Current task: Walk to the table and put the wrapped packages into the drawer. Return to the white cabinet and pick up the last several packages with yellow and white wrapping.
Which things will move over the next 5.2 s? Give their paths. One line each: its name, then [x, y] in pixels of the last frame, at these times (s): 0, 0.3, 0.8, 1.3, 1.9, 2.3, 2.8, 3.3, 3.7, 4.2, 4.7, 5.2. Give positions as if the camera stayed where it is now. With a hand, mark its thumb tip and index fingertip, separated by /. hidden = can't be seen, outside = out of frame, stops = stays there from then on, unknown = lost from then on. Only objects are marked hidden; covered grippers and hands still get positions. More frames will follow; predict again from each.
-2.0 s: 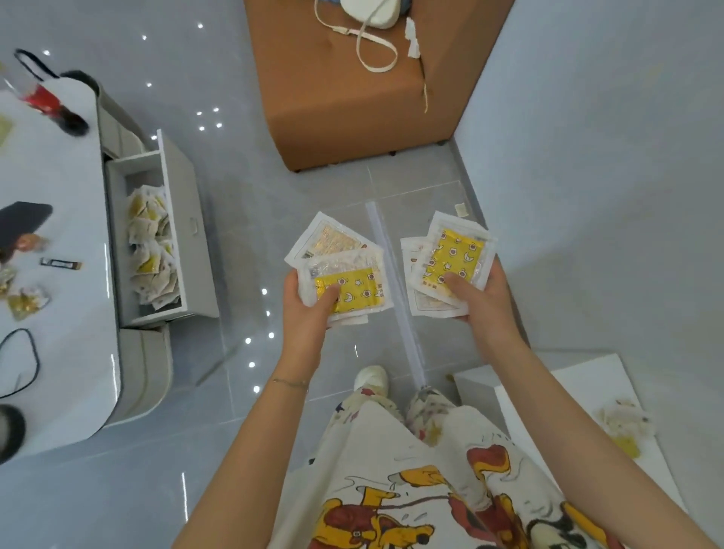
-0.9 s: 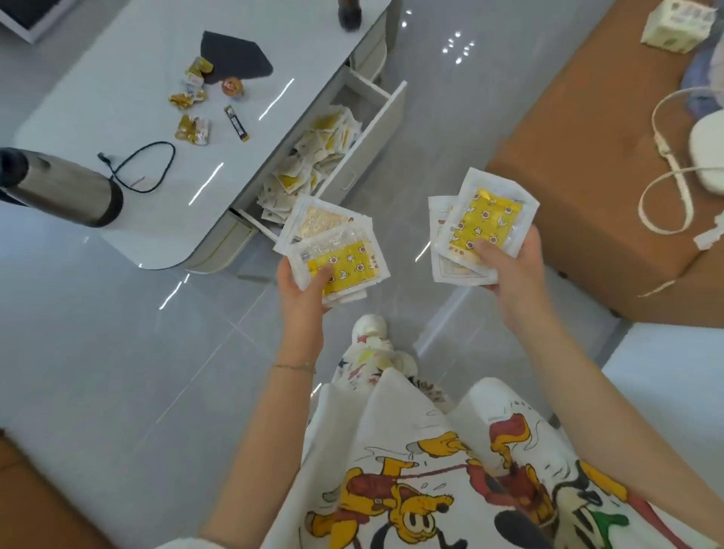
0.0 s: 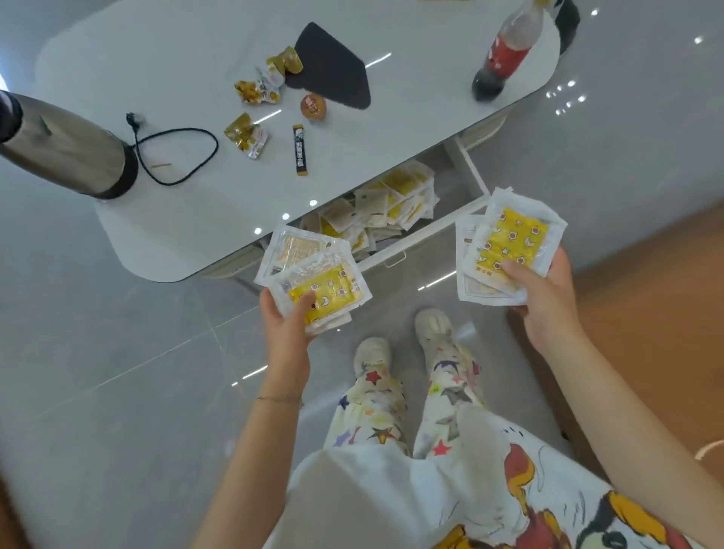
bunch of yellow and beige packets: [315, 278] [319, 262] [315, 252] [319, 243] [323, 249] stops
bunch of yellow and white packets: [509, 248] [447, 217] [383, 213] [370, 212] stops
left hand: [311, 293]/[286, 274] [319, 265]/[299, 256] [320, 253]/[304, 248] [317, 246]/[292, 239] [281, 281]/[249, 272] [110, 534]/[74, 525] outside outside outside outside outside outside
right hand: [501, 265]/[523, 238] [440, 223]/[447, 203] [379, 219]/[384, 204] [378, 219]/[379, 193] [334, 220]/[306, 186] [144, 410]/[82, 390] outside outside outside outside outside outside

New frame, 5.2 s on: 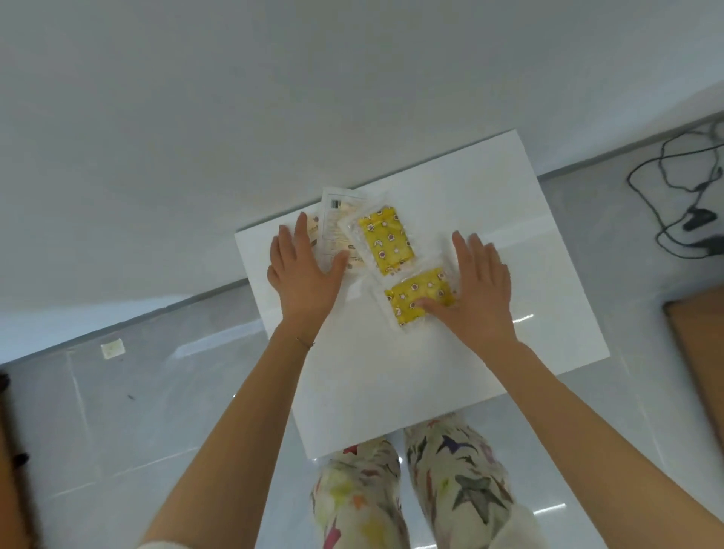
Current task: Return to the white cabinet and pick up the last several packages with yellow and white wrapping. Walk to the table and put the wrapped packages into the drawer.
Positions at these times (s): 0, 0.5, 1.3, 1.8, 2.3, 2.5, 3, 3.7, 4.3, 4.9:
beige printed white packets: [337, 230] [330, 237] [300, 308] [308, 334] [177, 424] outside outside hidden hidden hidden
yellow patterned white packets: [402, 267] [376, 249] [383, 270] [370, 333] [299, 421] [235, 490] outside hidden hidden hidden
left hand: [343, 250]/[298, 218] [349, 262]/[302, 228] [296, 334]/[265, 307] [310, 357]/[292, 332] [189, 465]/[156, 439] outside outside unknown
right hand: [414, 299]/[459, 235] [379, 282]/[387, 236] [377, 268]/[398, 258] [367, 320]/[375, 275] [291, 397]/[289, 343] [210, 476]/[203, 383] unknown

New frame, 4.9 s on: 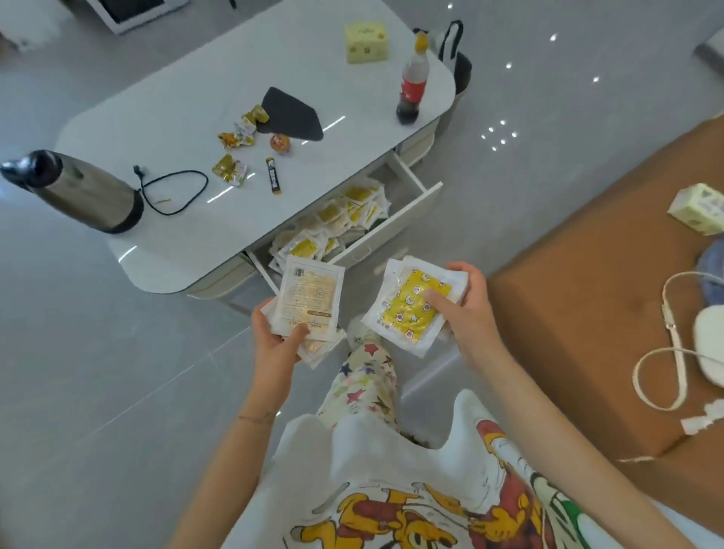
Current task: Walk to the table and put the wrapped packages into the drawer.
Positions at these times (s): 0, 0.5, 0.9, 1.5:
beige printed white packets: [307, 306] [279, 228] [295, 235] [299, 247]
yellow patterned white packets: [415, 304] [383, 197] [370, 192] [343, 216]
left hand: [304, 326]/[282, 302] [278, 244]/[258, 229] [293, 247]/[278, 240] [300, 253]/[288, 251]
right hand: [424, 293]/[445, 268] [391, 187]/[401, 174] [374, 186]/[380, 178] [347, 212]/[359, 207]

